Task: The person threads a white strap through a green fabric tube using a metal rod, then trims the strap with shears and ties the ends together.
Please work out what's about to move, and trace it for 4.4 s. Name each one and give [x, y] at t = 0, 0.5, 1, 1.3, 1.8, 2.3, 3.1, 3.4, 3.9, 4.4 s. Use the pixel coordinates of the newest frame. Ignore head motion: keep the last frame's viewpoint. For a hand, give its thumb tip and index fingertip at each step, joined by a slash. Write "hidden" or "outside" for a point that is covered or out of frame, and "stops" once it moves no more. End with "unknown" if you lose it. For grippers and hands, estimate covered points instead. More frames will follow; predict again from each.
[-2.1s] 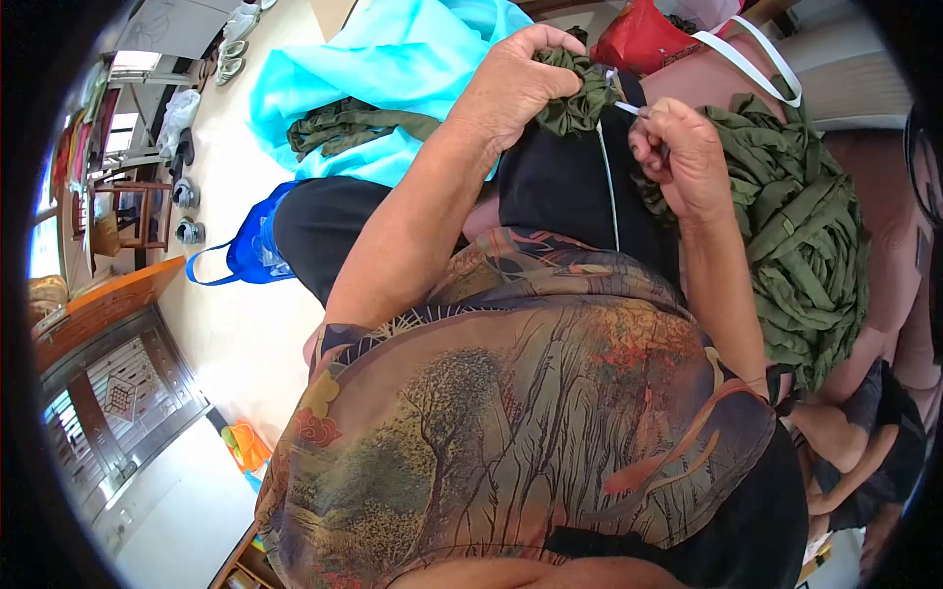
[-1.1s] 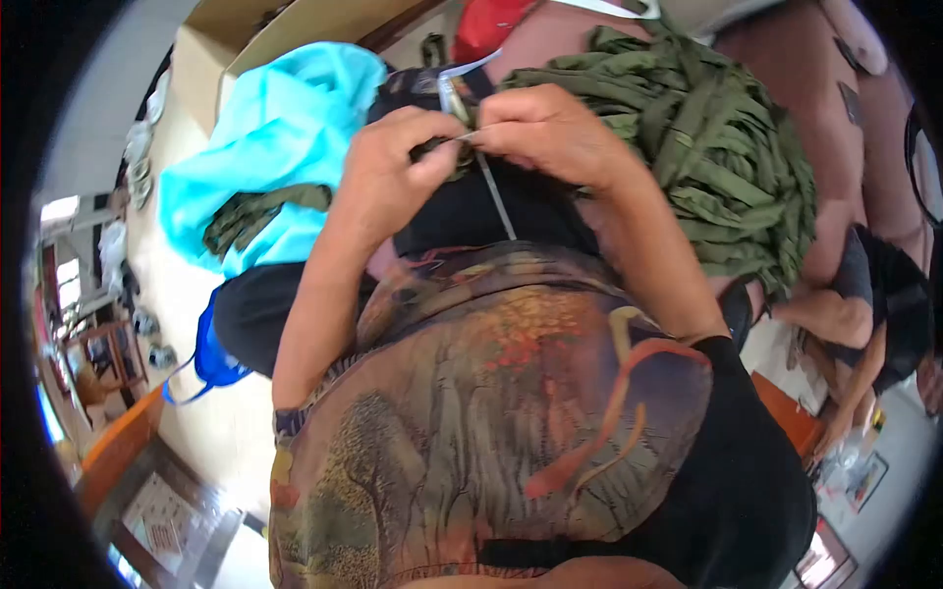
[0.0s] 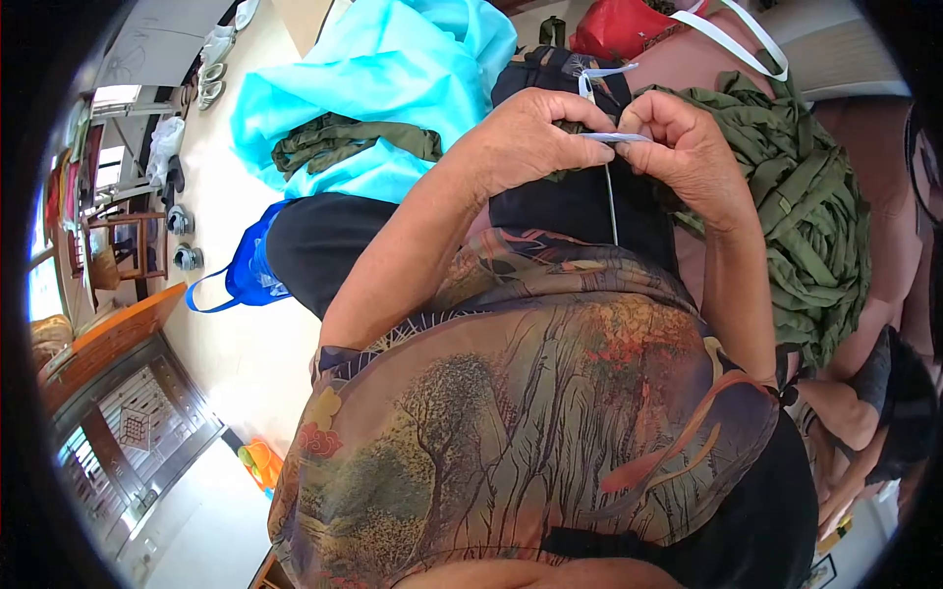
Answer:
scrunched green fabric tube: [567, 147] [567, 134] [565, 159] [561, 163] hidden hidden [535, 174] [536, 169] [563, 169] [560, 173]
short white strap: [611, 137] [604, 144] [612, 143] [598, 145] [600, 158] [571, 144] [583, 151] [584, 145] [605, 148] [603, 154]
left hand: [605, 158]/[610, 143] [605, 156]/[601, 145] [607, 143]/[603, 137] [598, 156]/[595, 146] [580, 166]/[572, 156] [557, 158]/[552, 150] [563, 156]/[560, 152] [558, 150]/[555, 146] [580, 151]/[580, 145] [580, 155]/[577, 148]
right hand: [624, 149]/[627, 142] [631, 157]/[637, 149] [622, 149]/[623, 144] [614, 158]/[619, 153] [623, 167]/[629, 163] [596, 150]/[597, 142] [610, 152]/[615, 153] [665, 146]/[663, 131] [695, 314]/[699, 309] [698, 297]/[705, 299]

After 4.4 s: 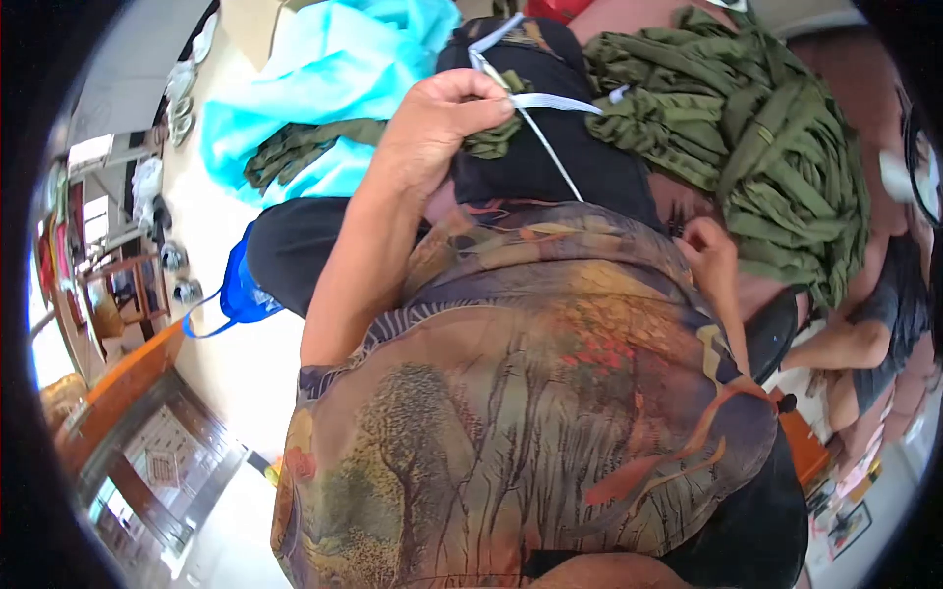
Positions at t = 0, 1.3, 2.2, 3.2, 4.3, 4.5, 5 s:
scrunched green fabric tube: [492, 130] [475, 119] [483, 120] stops
short white strap: [533, 100] [502, 98] [500, 109] [499, 107] [505, 101] stops
small black shears: hidden [536, 156] [519, 139] stops
left hand: [509, 106]/[506, 101] [485, 105]/[482, 104] [497, 114]/[494, 113] stops
right hand: [684, 240]/[692, 240] [536, 178]/[531, 166] [518, 157]/[517, 147] [513, 149]/[513, 147] [513, 151]/[513, 146] [516, 150]/[513, 148] [514, 143]/[511, 144]

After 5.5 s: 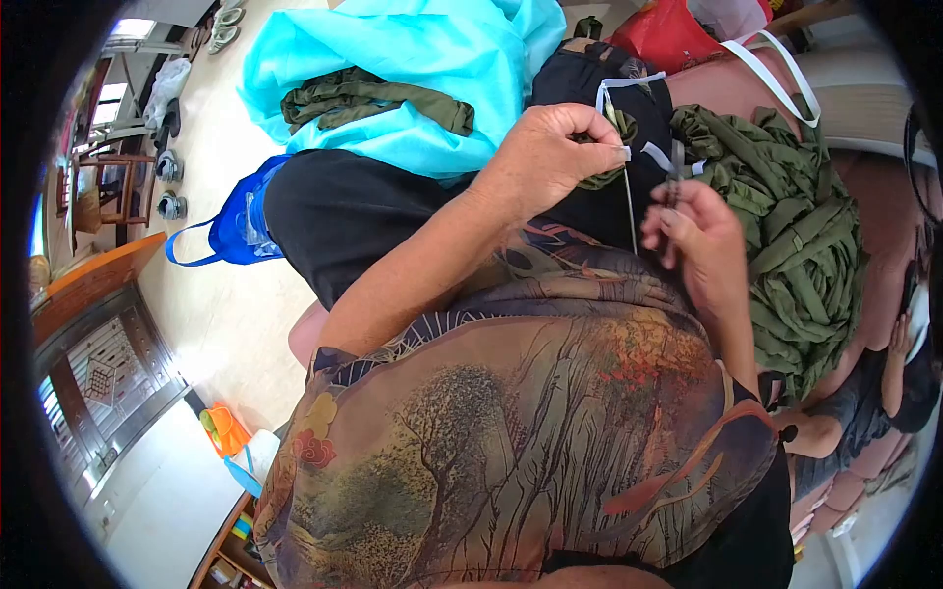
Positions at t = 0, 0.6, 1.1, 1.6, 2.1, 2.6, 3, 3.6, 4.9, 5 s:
scrunched green fabric tube: [606, 159] [591, 146] [574, 175] [546, 177] [551, 193] [566, 196] [571, 191] [579, 182] [580, 195] [579, 198]
short white strap: [625, 153] [603, 147] [592, 123] [572, 142] [581, 144] [588, 140] [638, 226] [574, 123] [616, 163] [605, 167]
thin metal rod: [628, 188] [628, 188] [623, 159] [627, 164] [600, 173] [597, 166] [632, 120] hidden hidden hidden
left hand: [624, 158]/[617, 155] [594, 151]/[590, 150] [586, 179]/[574, 175] [555, 173]/[542, 169] [572, 180]/[567, 174] [582, 187]/[574, 181] [616, 255]/[605, 246] [566, 155]/[565, 154] [593, 176]/[594, 172] [595, 179]/[596, 177]
right hand: [665, 207]/[657, 195] [713, 301]/[726, 282] [610, 159]/[611, 146] [627, 168]/[625, 148] [600, 184]/[602, 169] [599, 175]/[607, 180] [633, 120]/[633, 133] [704, 269]/[713, 263] [625, 173]/[620, 174] [613, 176]/[607, 176]

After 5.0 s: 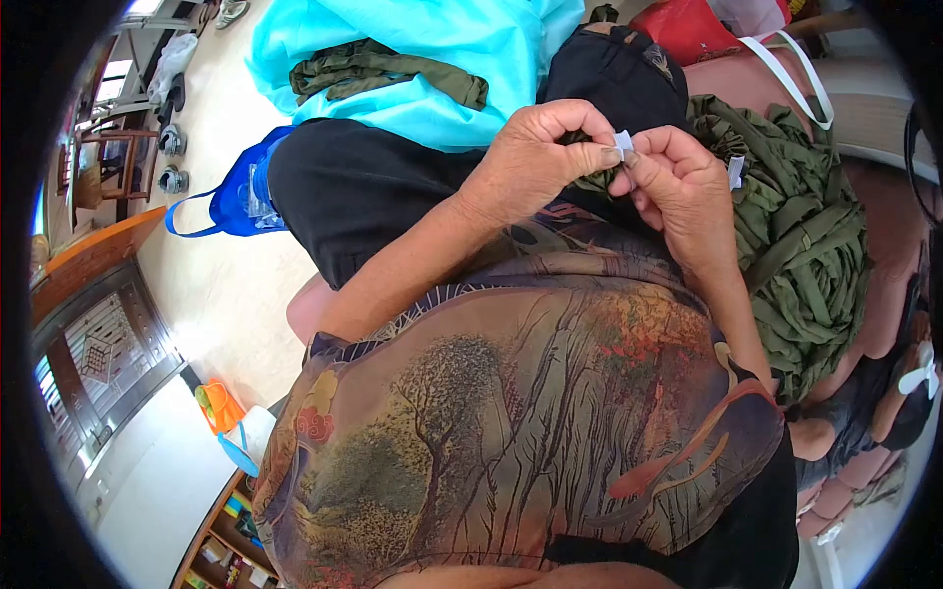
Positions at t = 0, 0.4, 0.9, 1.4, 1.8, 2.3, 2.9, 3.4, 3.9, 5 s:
scrunched green fabric tube: [595, 174] [590, 197] [593, 206] [606, 202] [609, 201] [626, 145] [621, 153] [603, 194] [593, 185] [592, 193]
short white strap: [623, 144] [616, 159] [618, 167] [626, 170] [639, 165] [692, 144] [664, 137] [641, 156] [612, 130] [610, 150]
left hand: [613, 156]/[613, 154] [610, 171]/[609, 171] [617, 184]/[612, 182] [610, 181]/[611, 177] [623, 180]/[629, 159] [594, 144]/[601, 113] [636, 166]/[652, 138] [601, 175]/[614, 168] [594, 139]/[601, 149] [600, 151]/[598, 152]
right hand: [630, 154]/[624, 154] [624, 176]/[617, 170] [628, 180]/[627, 175] [632, 182]/[632, 182] [636, 174]/[638, 188] [706, 142]/[692, 143] [654, 141]/[650, 151] [658, 145]/[657, 161] [640, 140]/[621, 127] [622, 140]/[618, 141]

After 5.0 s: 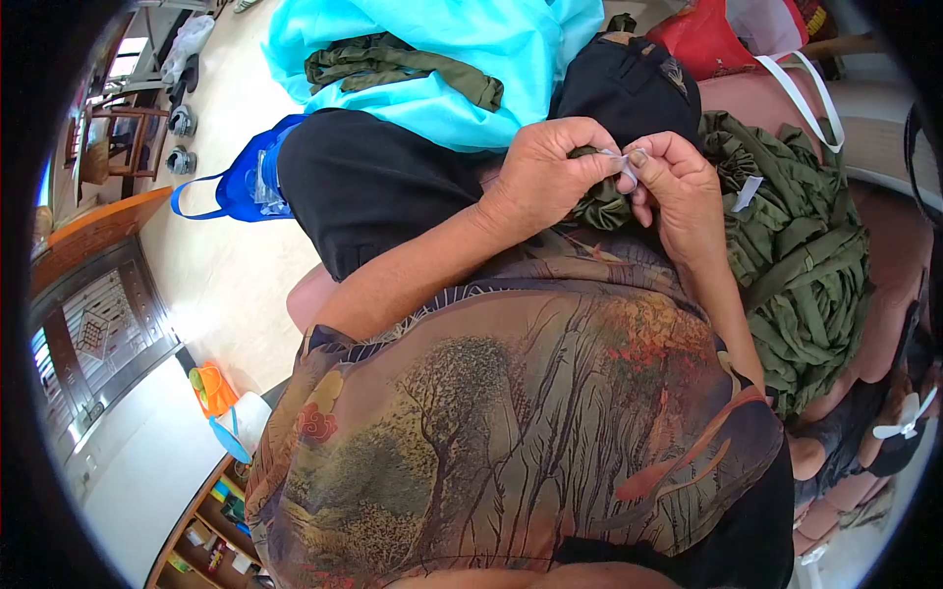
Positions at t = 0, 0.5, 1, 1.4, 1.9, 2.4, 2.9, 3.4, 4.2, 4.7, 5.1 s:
scrunched green fabric tube: [601, 202] [603, 196] [604, 196] [597, 199] [590, 154] [593, 159] [609, 155] [604, 157] [596, 160] [564, 139] [564, 155]
short white strap: [622, 161] [618, 153] [621, 170] [621, 160] [593, 135] [563, 129] [576, 127] [609, 162] [599, 116] [621, 145] [623, 147]
left hand: [613, 160]/[610, 161] [609, 151]/[605, 155] [608, 157]/[606, 149] [610, 151]/[610, 157] [547, 93]/[551, 108] [518, 58]/[513, 77] [614, 178]/[615, 71] [577, 173]/[586, 146] [630, 189]/[635, 141] [571, 154]/[575, 141] [574, 172]/[587, 162]
right hand: [635, 151]/[631, 152] [626, 165]/[623, 143] [629, 175]/[622, 170] [621, 165]/[629, 152] [633, 162]/[648, 161] [650, 168]/[657, 172] [638, 165]/[647, 173] [657, 156]/[659, 161] [627, 161]/[635, 152] [677, 151]/[690, 159] [677, 144]/[690, 152]

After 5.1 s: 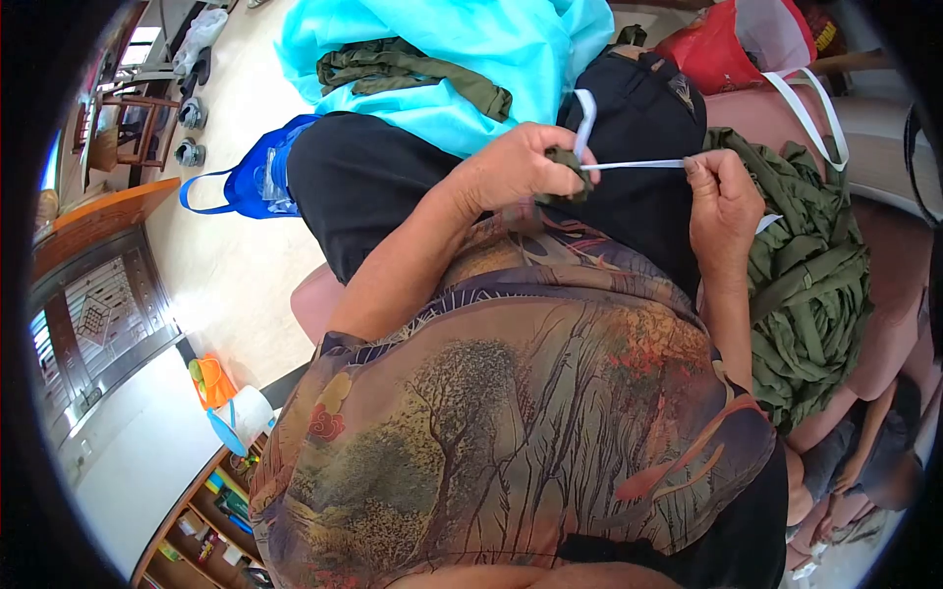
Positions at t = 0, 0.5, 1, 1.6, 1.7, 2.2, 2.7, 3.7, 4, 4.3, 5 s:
scrunched green fabric tube: [569, 171] [533, 99] hidden hidden hidden hidden hidden hidden hidden hidden hidden
scrunched green fabric tube: [766, 203] [766, 203] [766, 203] [766, 203] [766, 203] [766, 203] [793, 276] [607, 238] [585, 259] [573, 248] [629, 256]
long white strap: [768, 222] [768, 222] [768, 222] [768, 222] [768, 222] [768, 222] [772, 191] [633, 191] [650, 198] [673, 202] [655, 216]
left hand: [578, 189]/[591, 179] [507, 40]/[556, 71] outside [458, 13]/[458, 21] [480, 21]/[481, 29] [708, 226]/[707, 209] [762, 216]/[755, 225] [623, 178]/[625, 195] [621, 223]/[613, 243] [599, 216]/[596, 230] [642, 218]/[638, 231]
right hand: [680, 163]/[692, 172] [657, 220]/[658, 213] [674, 234]/[677, 228] [716, 256]/[717, 248] [756, 257]/[750, 256] [757, 291]/[757, 285] [751, 261]/[758, 251] [647, 210]/[655, 206] [680, 186]/[691, 186] [763, 184]/[769, 183] [670, 253]/[673, 217]

